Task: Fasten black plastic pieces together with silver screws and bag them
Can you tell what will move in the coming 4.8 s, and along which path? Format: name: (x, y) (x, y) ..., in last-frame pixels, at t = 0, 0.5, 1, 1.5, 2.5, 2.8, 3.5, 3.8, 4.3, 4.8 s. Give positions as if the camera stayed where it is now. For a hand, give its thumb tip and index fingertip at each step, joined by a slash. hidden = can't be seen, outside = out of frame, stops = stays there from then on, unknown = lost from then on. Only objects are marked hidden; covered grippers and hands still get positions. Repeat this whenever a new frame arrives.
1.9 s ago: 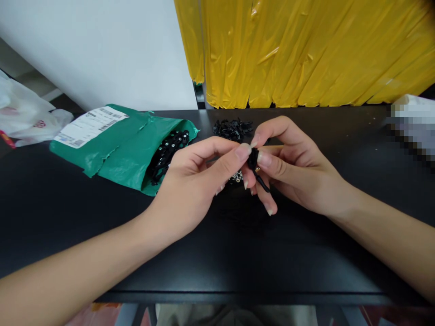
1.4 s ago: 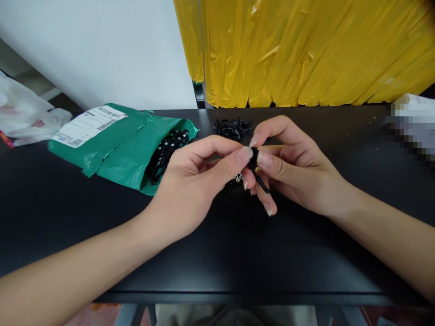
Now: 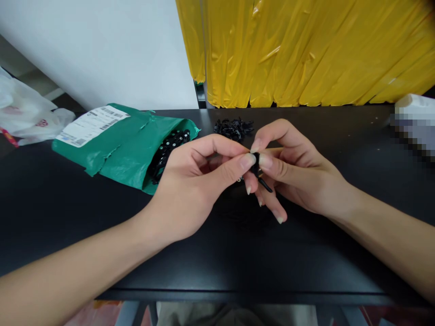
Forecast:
black plastic assembly with screws: (256, 165) (257, 151) (254, 149) (253, 154) (254, 151) (240, 139) (179, 136) (170, 143) hidden hidden
left hand: (271, 165)/(257, 164) (277, 165)/(256, 152) (270, 162)/(255, 157) (273, 178)/(257, 160) (275, 176)/(262, 162) (259, 143)/(238, 144) (176, 143)/(168, 144) (173, 147)/(162, 143) (176, 146)/(165, 144) (210, 149)/(217, 143)
right hand: (259, 160)/(258, 154) (257, 156)/(261, 144) (258, 158)/(258, 144) (258, 156)/(257, 148) (259, 158)/(259, 147) (252, 157)/(251, 120) (264, 142)/(260, 129) (259, 148)/(255, 141) (258, 147)/(255, 139) (239, 190)/(234, 188)

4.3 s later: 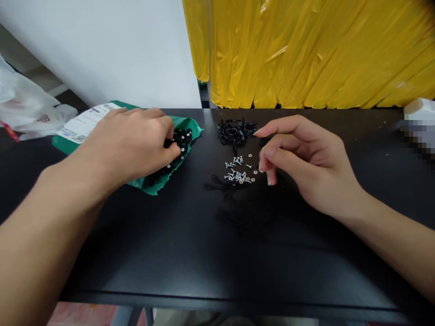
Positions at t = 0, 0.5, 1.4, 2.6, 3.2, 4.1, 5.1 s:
left hand: (177, 145)/(166, 142) (212, 148)/(219, 143) (226, 169)/(232, 174) (207, 140)/(224, 130) (220, 138)/(225, 137) (219, 138)/(220, 138) (213, 140)/(220, 141)
right hand: (262, 148)/(260, 139) (241, 192)/(236, 190) (240, 183)/(238, 186) (250, 173)/(250, 174) (263, 161)/(280, 165) (261, 159)/(273, 164) (261, 159)/(272, 164)

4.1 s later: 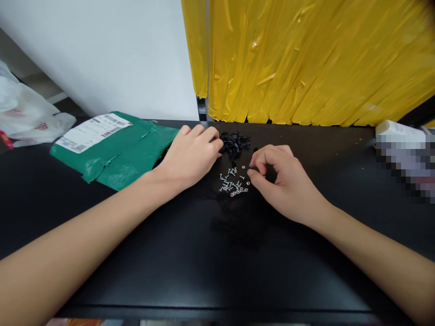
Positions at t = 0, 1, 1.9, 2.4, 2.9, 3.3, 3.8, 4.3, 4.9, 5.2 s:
black plastic piece: hidden hidden hidden (248, 156) (250, 155) (246, 161) (244, 160) (241, 167) (234, 176) (228, 163)
left hand: (216, 151)/(216, 150) (210, 152)/(217, 153) (217, 147)/(219, 148) (235, 160)/(237, 162) (233, 159)/(243, 156) (234, 165)/(244, 158) (239, 166)/(240, 164) (238, 180)/(253, 156) (241, 189)/(243, 175) (234, 174)/(234, 163)
right hand: (254, 172)/(264, 178) (253, 172)/(263, 177) (252, 170)/(256, 170) (246, 163)/(244, 151) (253, 162)/(246, 156) (253, 160)/(243, 159) (250, 161)/(243, 160) (248, 164)/(242, 169) (246, 166)/(242, 176) (244, 174)/(245, 177)

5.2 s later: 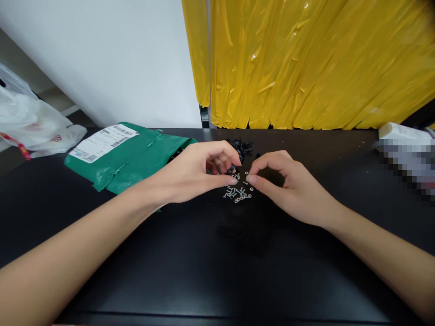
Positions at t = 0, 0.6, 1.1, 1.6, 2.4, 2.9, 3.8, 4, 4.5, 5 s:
black plastic piece: (232, 170) (232, 165) (247, 166) (242, 170) (245, 165) (245, 169) (238, 165) (238, 166) (245, 162) (249, 161)
left hand: (238, 180)/(238, 170) (230, 169)/(235, 168) (240, 169)/(248, 168) (241, 174)/(247, 170) (245, 170)/(251, 163) (241, 168)/(247, 170) (243, 166)/(244, 173) (247, 166)/(242, 175) (256, 163)/(252, 178) (243, 141)/(257, 151)
right hand: (248, 180)/(249, 183) (246, 210)/(245, 217) (254, 170)/(247, 160) (243, 179)/(251, 171) (249, 173)/(241, 166) (248, 173)/(239, 170) (248, 172)/(246, 182) (246, 172)/(249, 184) (252, 171)/(262, 188) (258, 164)/(263, 182)

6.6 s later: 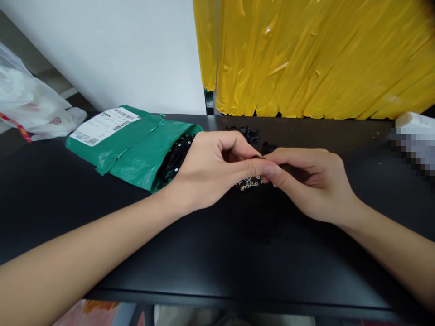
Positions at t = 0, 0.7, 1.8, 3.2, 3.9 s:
black plastic piece: (259, 158) (228, 114) hidden (264, 157) (266, 153)
left hand: (286, 172)/(254, 167) (241, 120)/(241, 119) (255, 144)/(261, 130) (274, 167)/(261, 164) (277, 165)/(260, 162)
right hand: (255, 179)/(257, 183) (272, 143)/(273, 150) (271, 168)/(272, 171) (266, 151)/(266, 155) (265, 153)/(261, 144)

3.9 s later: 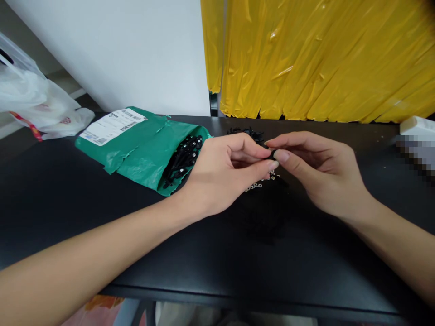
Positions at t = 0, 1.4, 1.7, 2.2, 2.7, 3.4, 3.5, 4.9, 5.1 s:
black plastic piece: (272, 155) hidden hidden (251, 157) (251, 154) (256, 159) (257, 159) (260, 174) (262, 179)
small silver screw: hidden hidden hidden hidden (265, 158) (260, 166) (260, 165) hidden (265, 173)
left hand: (282, 167)/(266, 164) (263, 166)/(251, 159) (252, 160)/(246, 154) (255, 166)/(252, 160) (253, 167)/(251, 160) (259, 173)/(257, 165) (259, 173)/(257, 165) (263, 187)/(268, 182) (264, 194)/(267, 188)
right hand: (271, 155)/(267, 146) (281, 147)/(273, 148) (268, 170)/(268, 170) (255, 172)/(253, 174) (260, 164)/(266, 161) (257, 174)/(260, 168) (258, 174)/(260, 169) (267, 175)/(258, 184) (264, 184)/(264, 189)

